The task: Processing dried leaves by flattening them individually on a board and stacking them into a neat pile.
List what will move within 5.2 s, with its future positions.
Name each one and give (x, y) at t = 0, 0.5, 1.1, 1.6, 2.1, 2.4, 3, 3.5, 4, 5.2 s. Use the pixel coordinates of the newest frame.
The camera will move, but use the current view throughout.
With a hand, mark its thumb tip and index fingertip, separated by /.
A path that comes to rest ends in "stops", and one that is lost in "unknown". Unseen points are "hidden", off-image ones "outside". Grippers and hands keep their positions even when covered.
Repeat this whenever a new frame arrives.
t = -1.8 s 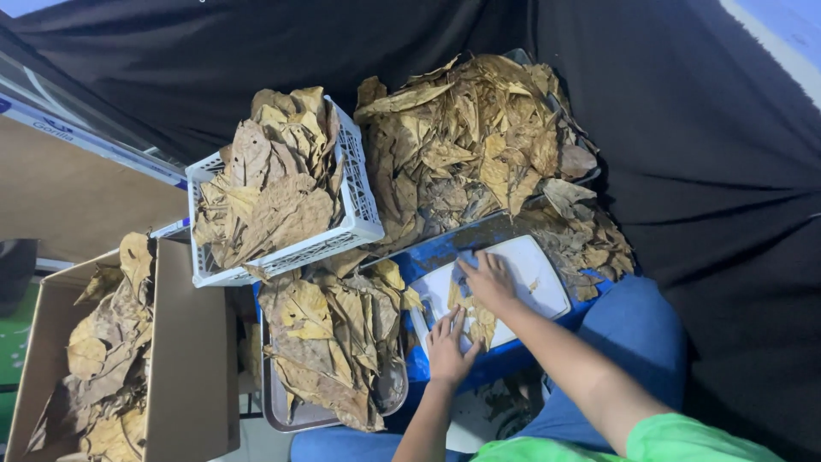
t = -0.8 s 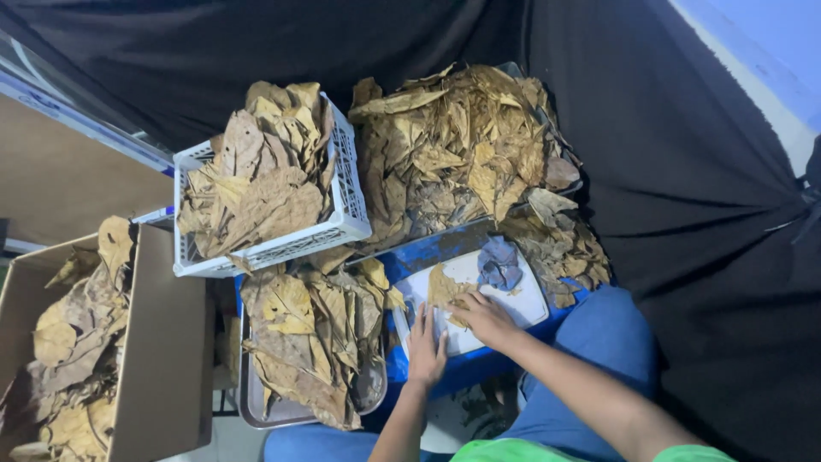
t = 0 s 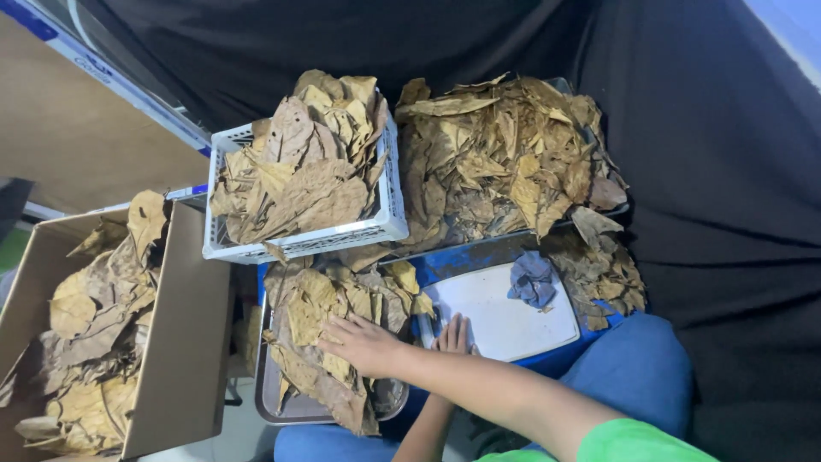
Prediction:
crumpled blue cloth: (532, 278) (532, 278) (532, 278) (532, 278) (532, 278) (532, 278) (532, 278) (532, 278) (522, 283) (481, 311)
yellowish dried leaf: (316, 312) (308, 329) stops
oval tan dried leaf: hidden hidden hidden hidden (517, 116) (525, 99) (499, 213) (474, 322) (476, 316) (473, 314)
left hand: (453, 343)/(434, 317) (463, 342)/(446, 314) (461, 336)/(451, 306) (461, 344)/(451, 314) (463, 349)/(451, 321) (465, 350)/(453, 321) (467, 345)/(455, 313) (464, 351)/(457, 325) (492, 351)/(469, 321) (491, 354)/(462, 312)
right hand: (356, 354)/(321, 341) (423, 327)/(390, 298) (480, 341)/(480, 308) (505, 116)/(502, 125) (523, 139)/(517, 107) (538, 102)/(536, 115) (501, 258)/(518, 219) (479, 315)/(475, 280) (510, 305)/(511, 277) (485, 324)/(477, 302)

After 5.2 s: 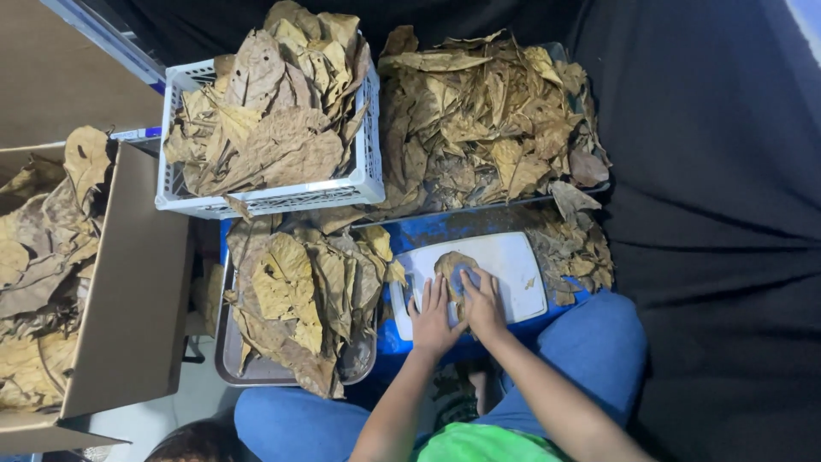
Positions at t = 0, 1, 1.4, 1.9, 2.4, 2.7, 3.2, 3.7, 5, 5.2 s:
crumpled blue cloth: (466, 280) (473, 307) (471, 280) (465, 246) (473, 312) (477, 296) (467, 257) (483, 255) (463, 250) (465, 253)
right hand: (466, 293)/(461, 270) (469, 322)/(467, 299) (465, 294)/(463, 272) (462, 257)/(458, 237) (470, 326)/(465, 302) (467, 310)/(464, 287) (457, 273)/(456, 247) (475, 263)/(477, 240) (454, 265)/(451, 240) (455, 257)/(456, 247)

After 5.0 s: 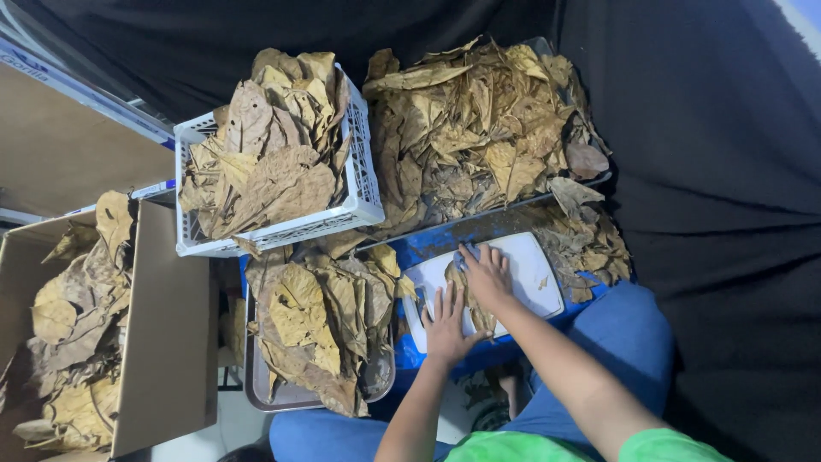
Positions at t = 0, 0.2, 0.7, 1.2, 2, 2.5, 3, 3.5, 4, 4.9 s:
crumpled blue cloth: (470, 257) (472, 259) (485, 312) (475, 290) (484, 276) (478, 309) (467, 280) (463, 258) (478, 310) (462, 255)
oval tan dried leaf: (470, 294) (472, 292) (474, 287) (469, 284) (471, 288) (476, 283) (477, 283) (476, 298) (480, 280) (476, 301)
right hand: (468, 272)/(462, 248) (467, 264)/(468, 254) (482, 320)/(481, 309) (474, 296)/(477, 272) (480, 279)/(485, 266) (480, 317)/(478, 301) (466, 288)/(465, 273) (461, 262)/(466, 249) (483, 315)/(481, 296) (462, 267)/(462, 247)

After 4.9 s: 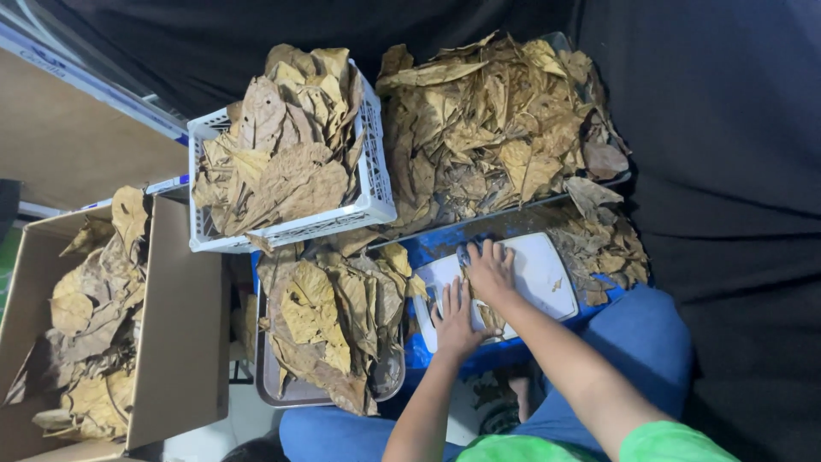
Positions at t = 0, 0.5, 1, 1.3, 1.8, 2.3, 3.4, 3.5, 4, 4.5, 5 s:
crumpled blue cloth: (471, 254) (492, 278) (495, 293) (494, 273) (491, 248) (485, 315) (463, 256) (470, 255) (487, 298) (472, 265) (504, 260)
oval tan dried leaf: (484, 302) (485, 284) (488, 280) (484, 282) (484, 286) (484, 281) (482, 299) (483, 297) (484, 278) (481, 294) (489, 293)
left hand: (504, 332)/(466, 281) (503, 331)/(468, 279) (499, 329)/(469, 277) (500, 331)/(468, 280) (500, 331)/(466, 281) (488, 334)/(462, 280) (500, 334)/(465, 282) (499, 334)/(466, 284) (488, 327)/(468, 282) (499, 332)/(467, 285) (487, 338)/(470, 293)
right hand: (470, 266)/(471, 247) (488, 283)/(493, 271) (493, 306)/(496, 287) (491, 285)/(496, 266) (488, 260)/(493, 243) (488, 327)/(482, 313) (464, 269)/(465, 251) (472, 265)/(473, 246) (487, 314)/(487, 292) (471, 281)/(474, 261) (495, 268)/(509, 255)

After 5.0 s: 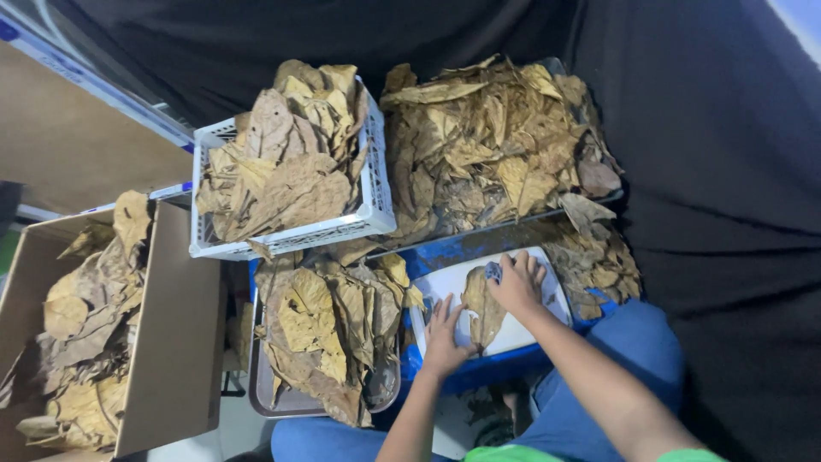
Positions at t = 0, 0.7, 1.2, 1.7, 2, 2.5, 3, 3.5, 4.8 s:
crumpled blue cloth: (499, 272) (515, 273) (514, 280) (513, 286) (497, 282) (477, 298) (482, 256) (472, 307) (480, 309)
oval tan dried leaf: (484, 304) (488, 312) (469, 293) (478, 300) (477, 299) (479, 298) (477, 302) (481, 287) (485, 288)
left hand: (481, 349)/(466, 304) (483, 332)/(458, 303) (453, 324)/(460, 298) (484, 329)/(472, 306) (475, 328)/(475, 302) (479, 330)/(466, 298) (489, 335)/(466, 298) (476, 336)/(467, 306) (476, 339)/(467, 297)
right hand: (490, 280)/(503, 267) (474, 296)/(468, 298) (474, 287)/(464, 269) (517, 292)/(503, 279) (500, 298)/(488, 284) (484, 320)/(464, 296) (489, 292)/(472, 258) (481, 338)/(472, 314) (482, 344)/(476, 314)

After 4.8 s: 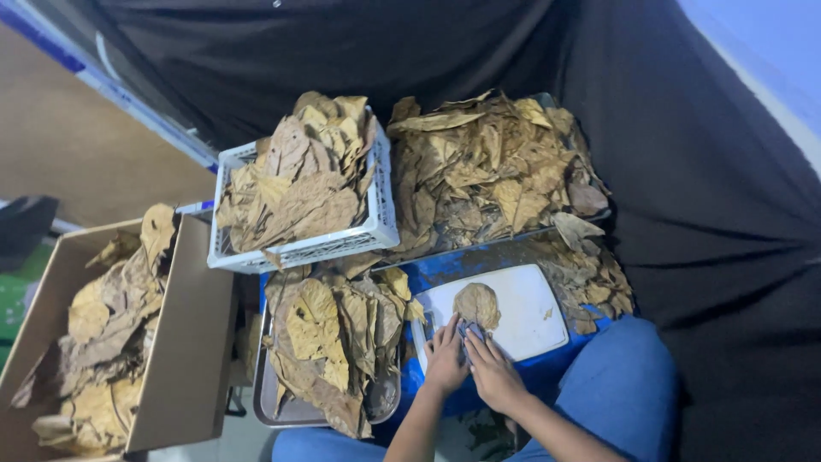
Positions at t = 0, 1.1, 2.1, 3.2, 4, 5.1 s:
crumpled blue cloth: (472, 334) (469, 281) (475, 320) (474, 338) (480, 300) (473, 333)
oval tan dried leaf: (477, 313) (470, 329) (477, 310) (477, 312) (469, 317) (479, 313)
right hand: (473, 368)/(468, 338) (469, 306)/(461, 282) (476, 355)/(472, 323) (473, 357)/(464, 339) (461, 322)/(475, 293) (477, 360)/(469, 331)

